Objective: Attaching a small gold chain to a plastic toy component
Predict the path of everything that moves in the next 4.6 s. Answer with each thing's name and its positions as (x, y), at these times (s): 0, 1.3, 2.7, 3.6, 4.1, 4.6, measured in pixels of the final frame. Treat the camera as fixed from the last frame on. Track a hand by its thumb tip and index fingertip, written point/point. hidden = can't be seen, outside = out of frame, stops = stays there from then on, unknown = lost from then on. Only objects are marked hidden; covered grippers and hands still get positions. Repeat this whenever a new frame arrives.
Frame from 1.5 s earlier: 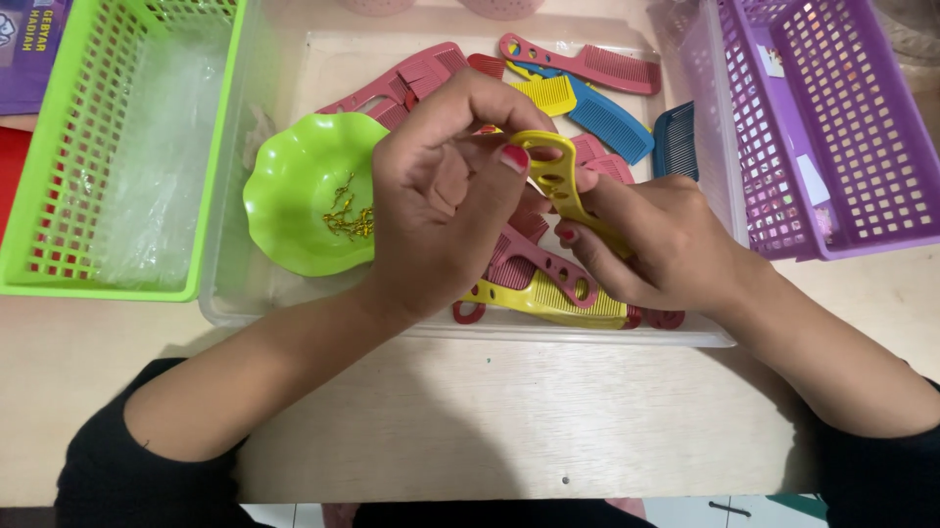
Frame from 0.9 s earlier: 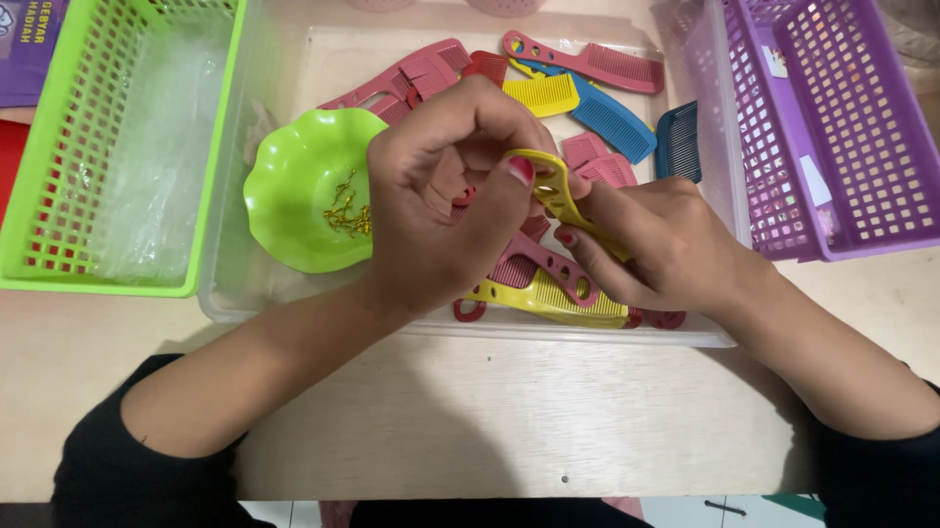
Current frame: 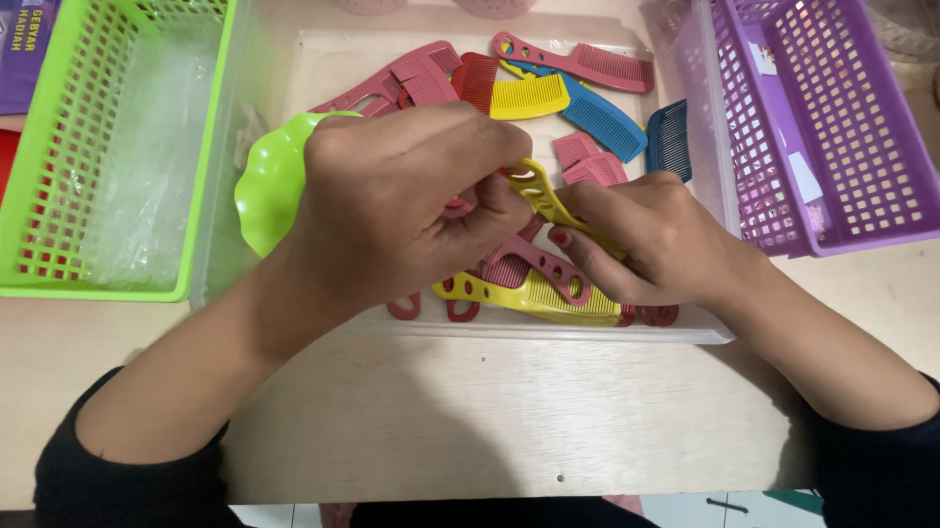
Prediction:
yellow plastic comb: (558, 213) (560, 195) (560, 192) (575, 182) (574, 195) (577, 204)
left hand: (459, 163)/(496, 174) (480, 143)/(523, 149) (490, 145)/(533, 135) (519, 130)/(507, 91) (502, 112)/(511, 139) (499, 139)/(508, 107)
right hand: (567, 230)/(567, 220) (569, 216)/(579, 216) (569, 212)/(581, 217) (577, 210)/(565, 207) (572, 222)/(579, 219) (574, 231)/(583, 236)

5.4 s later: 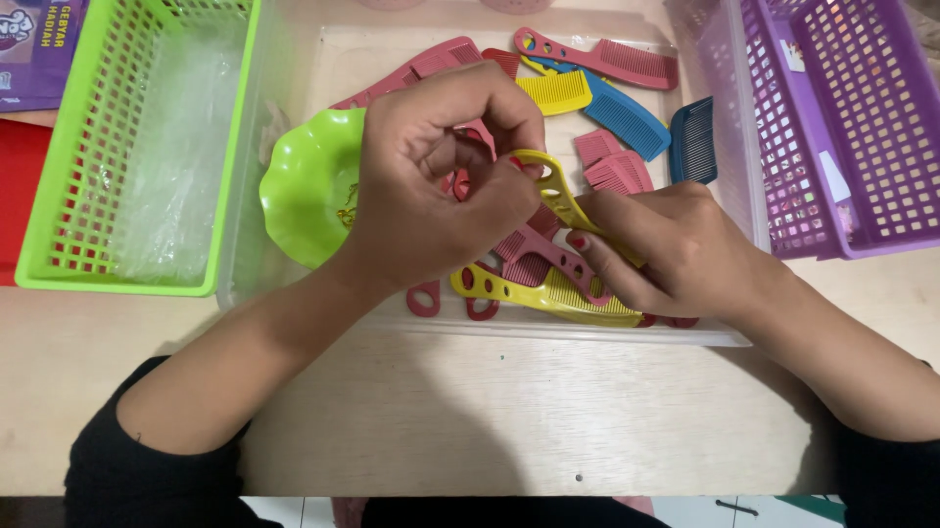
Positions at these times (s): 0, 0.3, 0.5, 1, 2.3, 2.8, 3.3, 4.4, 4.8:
yellow plastic comb: (570, 213) (576, 212) (603, 206) (588, 194) (560, 208) (596, 220) (610, 228) (611, 220) (612, 251)
left hand: (522, 163)/(526, 173) (506, 151)/(537, 156) (537, 134)/(565, 111) (588, 206)/(634, 148) (557, 220)/(565, 225) (571, 242)/(564, 250) (584, 249)/(605, 241) (582, 243)/(615, 222) (582, 268)/(618, 258)
right hand: (593, 236)/(588, 222) (587, 236)/(599, 228) (593, 227)/(596, 184) (620, 181)/(626, 145) (610, 191)/(598, 185) (632, 216)/(621, 223) (648, 224)/(634, 232) (628, 206)/(628, 213) (649, 224)/(636, 257)

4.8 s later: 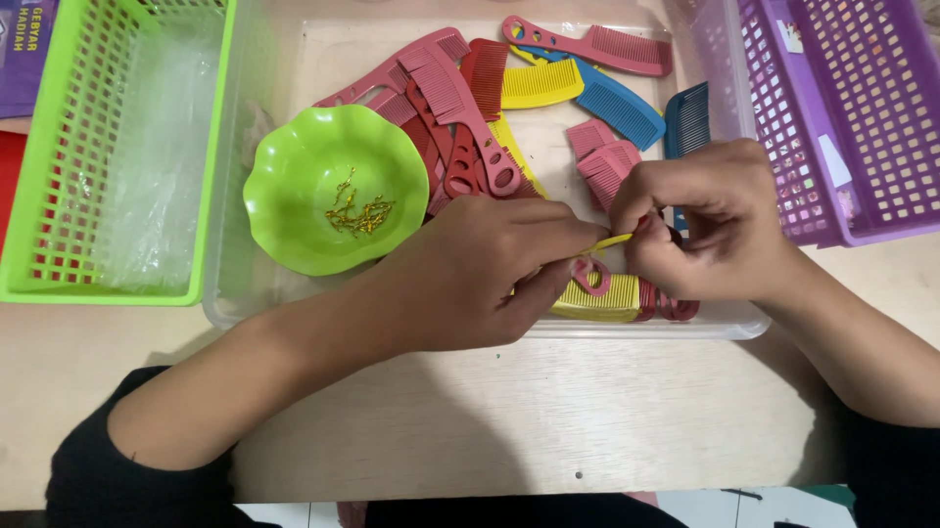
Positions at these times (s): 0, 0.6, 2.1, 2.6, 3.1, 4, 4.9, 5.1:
yellow plastic comb: (599, 245) (542, 204) (626, 204) (618, 190) (587, 188) (579, 186) (604, 210) (571, 214)
left hand: (569, 264)/(605, 252) (558, 214)/(596, 174) (571, 247)/(637, 183) (554, 243)/(623, 171) (534, 219)/(622, 162) (540, 233)/(584, 173) (548, 248)/(616, 196) (548, 232)/(609, 180)
right hand: (637, 217)/(624, 250) (611, 164)/(628, 165) (676, 173)/(665, 179) (662, 181)/(657, 186) (724, 102)/(718, 124) (625, 160)/(643, 202) (661, 177)/(681, 214) (655, 166)/(641, 171)

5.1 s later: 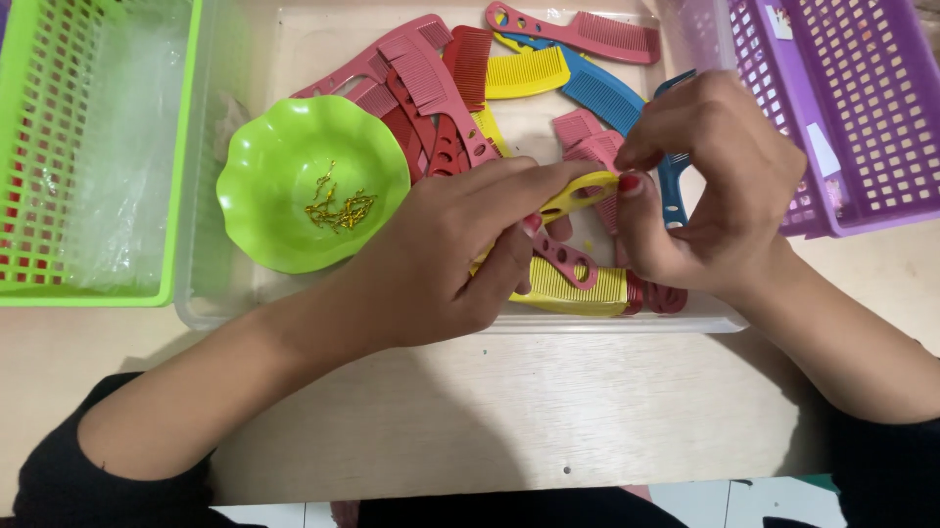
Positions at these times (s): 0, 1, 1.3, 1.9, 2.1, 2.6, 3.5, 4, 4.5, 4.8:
yellow plastic comb: (555, 207) (554, 231) (554, 220) (564, 232) (554, 230) (583, 222) (563, 211) (597, 207) (550, 266) (618, 197)
left hand: (532, 225)/(594, 171) (533, 240)/(572, 255) (538, 240)/(607, 177) (578, 243)/(630, 162) (580, 240)/(618, 154) (580, 225)/(626, 175) (590, 206)/(642, 195) (575, 202)/(612, 161) (546, 240)/(562, 246) (512, 176)/(570, 98)
right hand: (641, 156)/(627, 161) (570, 255)/(621, 218) (590, 234)/(664, 223) (650, 166)/(670, 170) (639, 170)/(655, 164) (649, 216)/(653, 201) (650, 216)/(650, 242) (674, 272)/(671, 299) (591, 270)/(602, 162) (586, 216)/(634, 212)

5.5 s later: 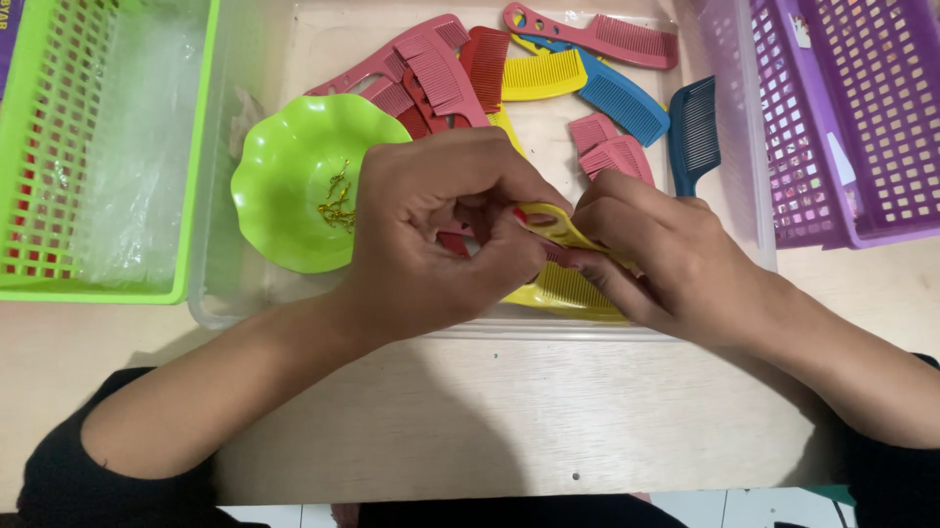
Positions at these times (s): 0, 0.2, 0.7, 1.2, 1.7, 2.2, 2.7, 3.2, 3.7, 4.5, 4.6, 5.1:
left hand: (516, 222)/(550, 224) (520, 223)/(550, 229) (486, 216)/(544, 197) (514, 208)/(528, 207) (515, 225)/(528, 234) (508, 225)/(530, 236) (501, 219)/(527, 224) (510, 229)/(528, 237) (498, 211)/(533, 228) (502, 212)/(540, 234) (497, 207)/(541, 233) (494, 217)/(530, 232)
right hand: (572, 257)/(577, 240) (573, 262)/(586, 253) (585, 250)/(613, 249) (573, 248)/(590, 235) (570, 255)/(587, 246) (570, 262)/(573, 252) (578, 250)/(587, 246) (572, 256)/(566, 241) (574, 250)/(582, 244) (581, 250)/(576, 237) (580, 247)/(578, 238) (580, 240)/(587, 237)

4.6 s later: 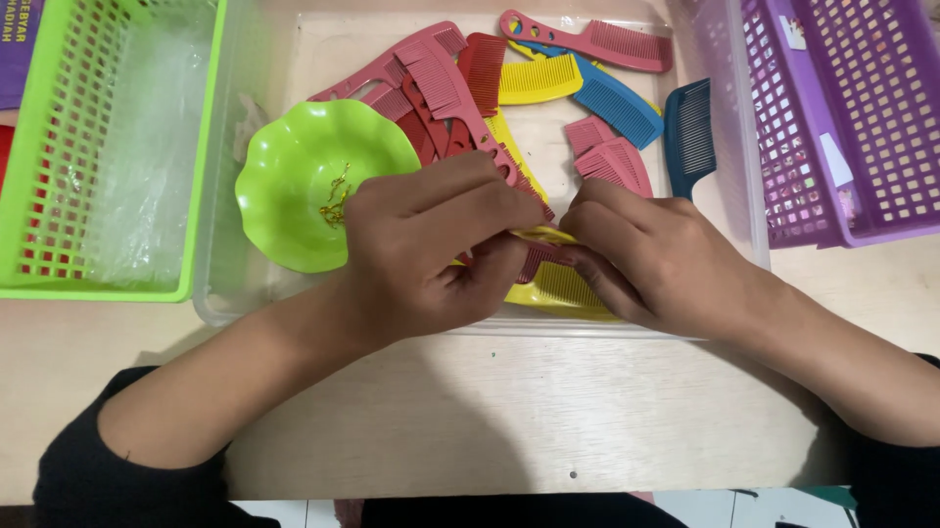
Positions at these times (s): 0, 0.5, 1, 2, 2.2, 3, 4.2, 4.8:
yellow plastic comb: (561, 236) (561, 231) (562, 237) (569, 219) (559, 215) (515, 168) (640, 181) (542, 197)
left hand: (487, 204)/(530, 229) (485, 214)/(519, 228) (489, 208)/(528, 233) (508, 142)/(521, 140) (506, 131)/(510, 130) (482, 131)/(491, 144) (487, 175)/(484, 155) (463, 146)/(453, 134)
right hand: (574, 246)/(572, 236) (574, 238)/(581, 235) (577, 248)/(572, 235) (573, 257)/(560, 159) (566, 259)/(542, 149) (543, 266)/(516, 147) (610, 182)/(658, 202) (571, 237)/(557, 184)

